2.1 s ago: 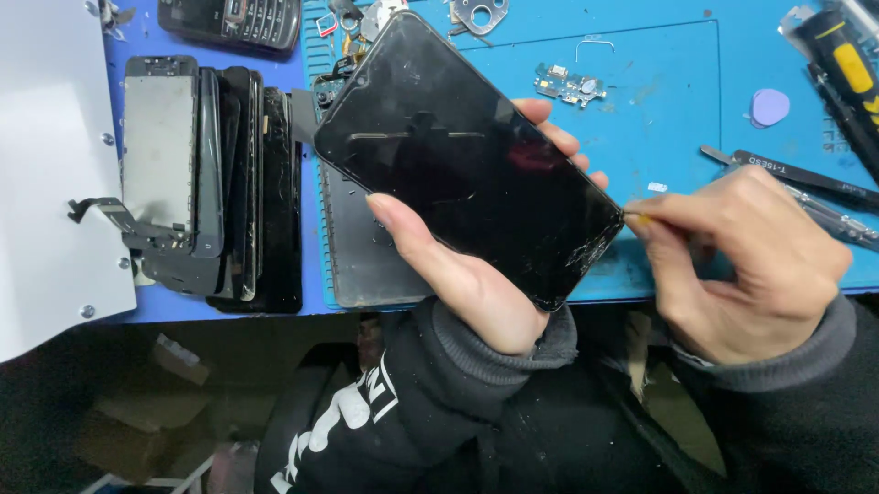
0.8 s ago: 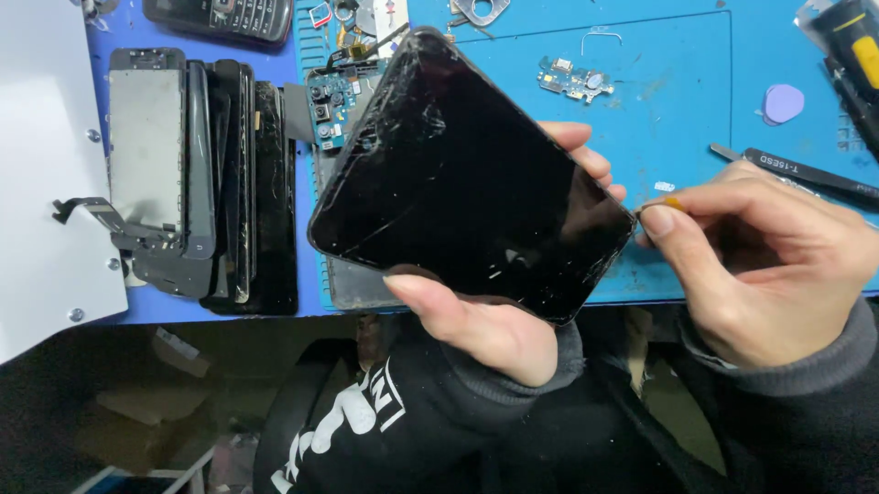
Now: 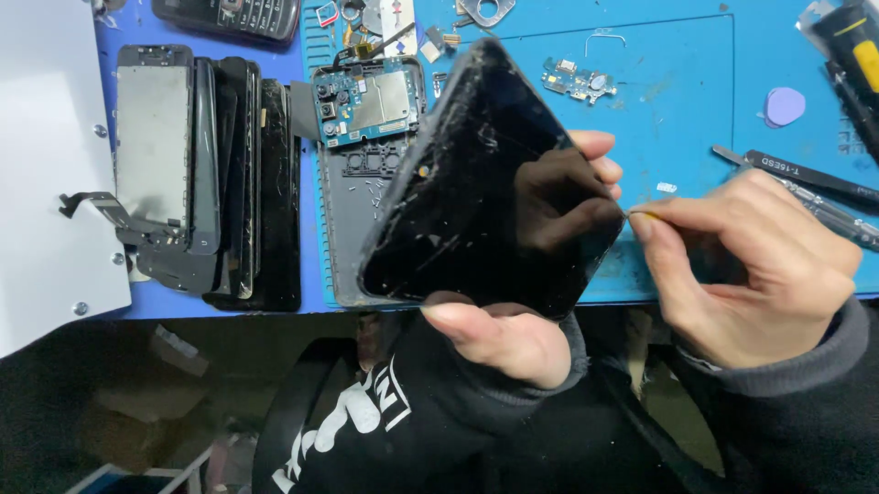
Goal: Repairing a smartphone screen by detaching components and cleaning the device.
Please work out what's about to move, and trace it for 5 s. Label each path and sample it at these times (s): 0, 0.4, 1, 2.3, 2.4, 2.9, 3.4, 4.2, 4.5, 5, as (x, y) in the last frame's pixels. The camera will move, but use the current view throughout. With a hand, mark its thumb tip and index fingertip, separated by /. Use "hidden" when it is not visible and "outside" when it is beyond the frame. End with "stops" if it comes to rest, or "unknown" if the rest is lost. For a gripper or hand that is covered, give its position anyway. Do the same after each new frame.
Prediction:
cracked black smartphone screen assembly: (494, 192) (482, 157) (485, 160) (482, 152) (479, 150) (479, 152) (484, 158) (480, 167) stops
razor blade with yellow tape: (641, 214) (653, 221) (671, 205) (648, 208) (652, 209) (647, 241) (668, 207) (666, 205) (658, 206) (649, 207)
left hand: (411, 325)/(604, 205) (375, 202)/(551, 146) (363, 176)/(534, 122) (382, 230)/(556, 133) (375, 196)/(544, 145) (370, 187)/(538, 132) (361, 179)/(536, 126) (371, 247)/(549, 152) (362, 248)/(540, 134) (374, 248)/(534, 147)
right hand: (648, 211)/(660, 202) (661, 217)/(662, 208) (670, 203)/(670, 203) (650, 212)/(659, 207) (653, 213)/(661, 209) (660, 223)/(653, 214) (673, 209)/(674, 212) (666, 197)/(670, 204) (656, 203)/(663, 202) (652, 207)/(658, 199)

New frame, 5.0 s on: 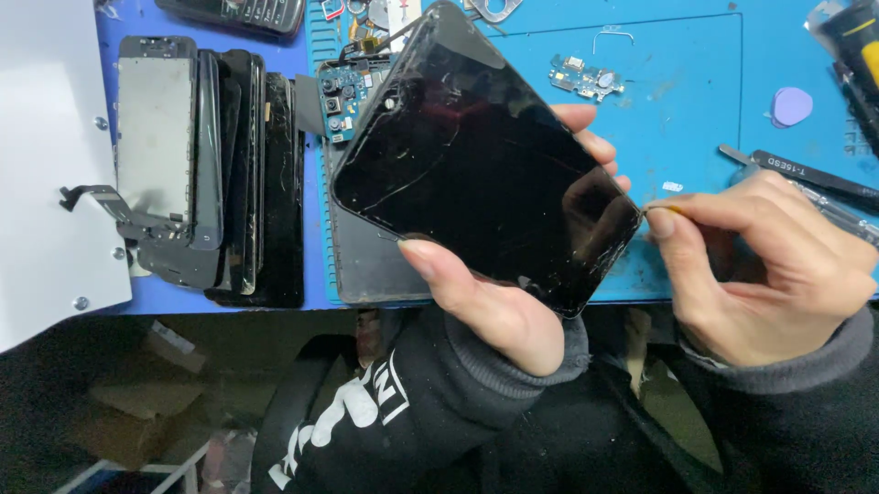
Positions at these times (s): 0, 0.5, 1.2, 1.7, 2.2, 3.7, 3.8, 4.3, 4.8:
cracked black smartphone screen assembly: (489, 167) (489, 164) (506, 175) (506, 154) (488, 157) (485, 165) (485, 159) (493, 163) (497, 168)
razor blade with yellow tape: (659, 209) (669, 215) (647, 221) (649, 219) (659, 240) (658, 216) (661, 215) (681, 207) (682, 210)
left hand: (383, 247)/(546, 146) (377, 226)/(551, 148) (419, 284)/(574, 169) (412, 242)/(579, 158) (375, 196)/(555, 138) (376, 248)/(556, 151) (381, 237)/(553, 160) (371, 175)/(538, 118) (373, 178)/(538, 119)
right hand: (663, 208)/(669, 201) (676, 210)/(677, 207) (653, 214)/(662, 211) (653, 219)/(662, 209) (670, 218)/(661, 216) (668, 208)/(669, 205) (671, 210)/(672, 204) (679, 209)/(682, 202) (681, 205)/(683, 208)

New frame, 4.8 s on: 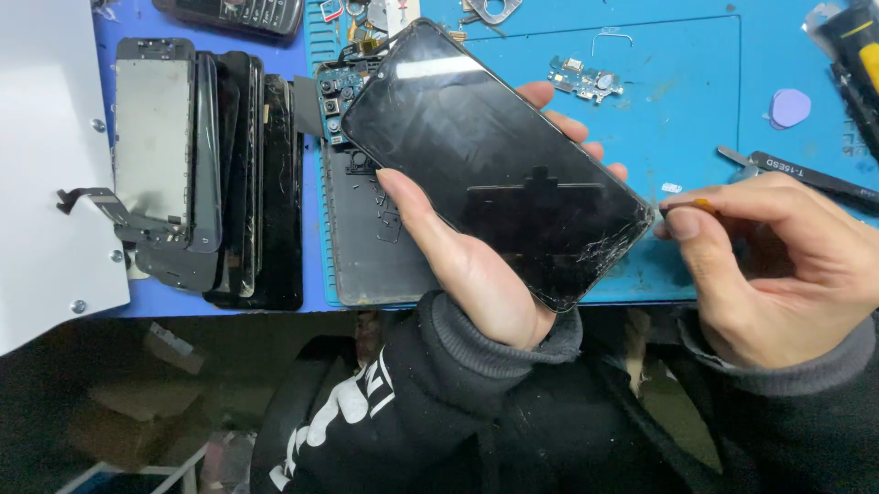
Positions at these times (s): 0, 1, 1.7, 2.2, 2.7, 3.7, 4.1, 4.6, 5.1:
cracked black smartphone screen assembly: (497, 165) (521, 187) (502, 177) (480, 154) (482, 147) (535, 286) (481, 148) stops
razor blade with yellow tape: (684, 207) (647, 215) (670, 212) (658, 193) (669, 196) (643, 205) (655, 196) (667, 194) (670, 195)
left hand: (373, 174)/(538, 115) (407, 230)/(575, 108) (379, 184)/(553, 92) (370, 167)/(530, 91) (364, 167)/(526, 96) (536, 346)/(626, 166) (369, 236)/(548, 124) (364, 167)/(529, 101) (371, 178)/(532, 109)
right hand: (683, 202)/(685, 205) (658, 220)/(665, 200) (682, 211)/(697, 191) (672, 192)/(680, 176) (674, 200)/(670, 190) (643, 212)/(643, 202) (653, 207)/(650, 198) (667, 192)/(668, 188) (668, 195)/(668, 195)

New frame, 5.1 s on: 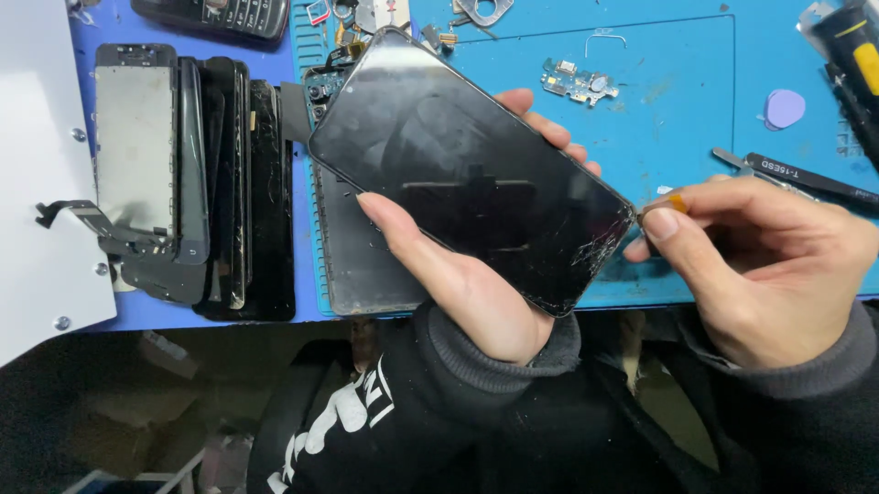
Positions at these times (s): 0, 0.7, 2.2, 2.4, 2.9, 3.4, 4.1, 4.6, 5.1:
cracked black smartphone screen assembly: (471, 170) (516, 319) (502, 249) (490, 190) (489, 192) (456, 165) (466, 174) (463, 210) (463, 167)
razor blade with yellow tape: (661, 207) (642, 217) (638, 212) (637, 206) (623, 219) (625, 228) (659, 208) (650, 206) (651, 203)
left hand: (358, 198)/(520, 126) (568, 302)/(628, 195) (611, 213)/(618, 180) (528, 239)/(587, 160) (404, 306)/(542, 139) (353, 225)/(524, 137) (352, 205)/(508, 113) (375, 337)/(541, 175) (355, 227)/(536, 140)
right hand: (659, 208)/(659, 207) (639, 225)/(641, 216) (638, 222)/(633, 212) (632, 216)/(630, 209) (636, 219)/(635, 212) (648, 223)/(635, 217) (659, 210)/(655, 213) (650, 214)/(650, 209) (648, 205)/(643, 206)

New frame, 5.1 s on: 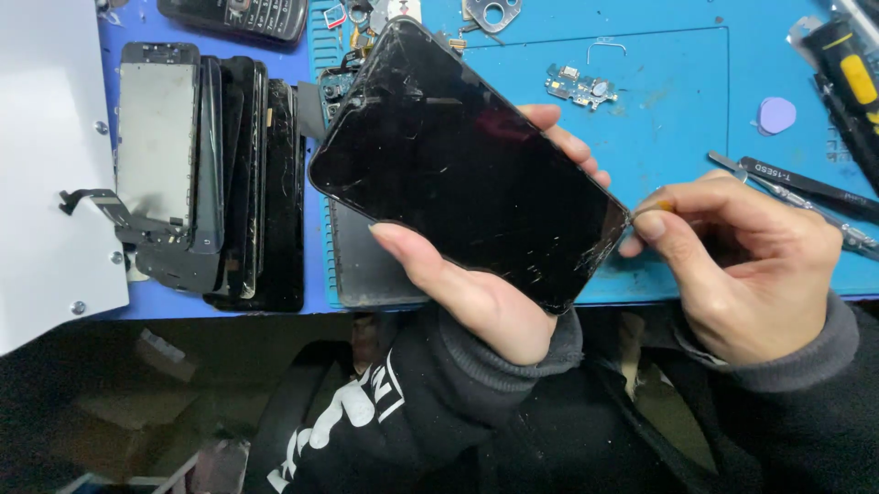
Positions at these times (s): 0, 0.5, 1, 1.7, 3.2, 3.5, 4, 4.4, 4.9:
cracked black smartphone screen assembly: (470, 170) (461, 179) (465, 180) (471, 221) (470, 181) (468, 180) (462, 194) (464, 179) (472, 181)
razor blade with yellow tape: (651, 209) (628, 234) (660, 222) (647, 212) (663, 214) (633, 237) (620, 234) (672, 203) (670, 202)
left hand: (364, 225)/(540, 145) (363, 248)/(526, 142) (355, 214)/(508, 132) (380, 345)/(525, 154) (359, 211)/(513, 133) (358, 213)/(512, 134) (371, 276)/(527, 159) (358, 214)/(510, 137) (373, 257)/(534, 151)
right hand: (648, 211)/(643, 212) (640, 232)/(634, 217) (651, 224)/(663, 216) (642, 220)/(642, 215) (654, 213)/(668, 201) (646, 245)/(653, 223) (628, 239)/(631, 217) (673, 221)/(672, 208) (633, 217)/(646, 206)

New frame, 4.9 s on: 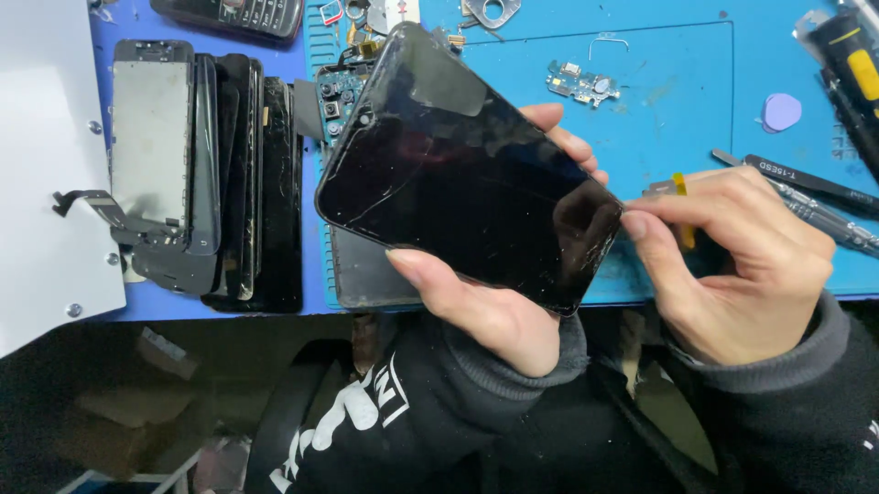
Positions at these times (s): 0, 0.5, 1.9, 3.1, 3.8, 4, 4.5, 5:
cracked black smartphone screen assembly: (470, 176) (470, 169) (472, 179) (455, 196) (471, 265) (503, 330) (546, 351) (464, 241)
razor blade with yellow tape: (673, 196) (677, 197) (702, 187) (657, 214) (646, 217) (650, 219) (652, 215) (640, 205)
left hand: (368, 254)/(534, 144) (370, 223)/(533, 136) (353, 207)/(505, 120) (353, 275)/(518, 149) (438, 379)/(557, 173) (511, 439)/(560, 218) (532, 438)/(610, 213) (384, 388)/(539, 178)
right hand: (635, 212)/(648, 200) (634, 209)/(657, 209) (688, 187)/(766, 107) (661, 220)/(667, 215) (651, 222)/(648, 217) (649, 226)/(647, 220) (645, 225)/(649, 222) (638, 220)/(635, 219)

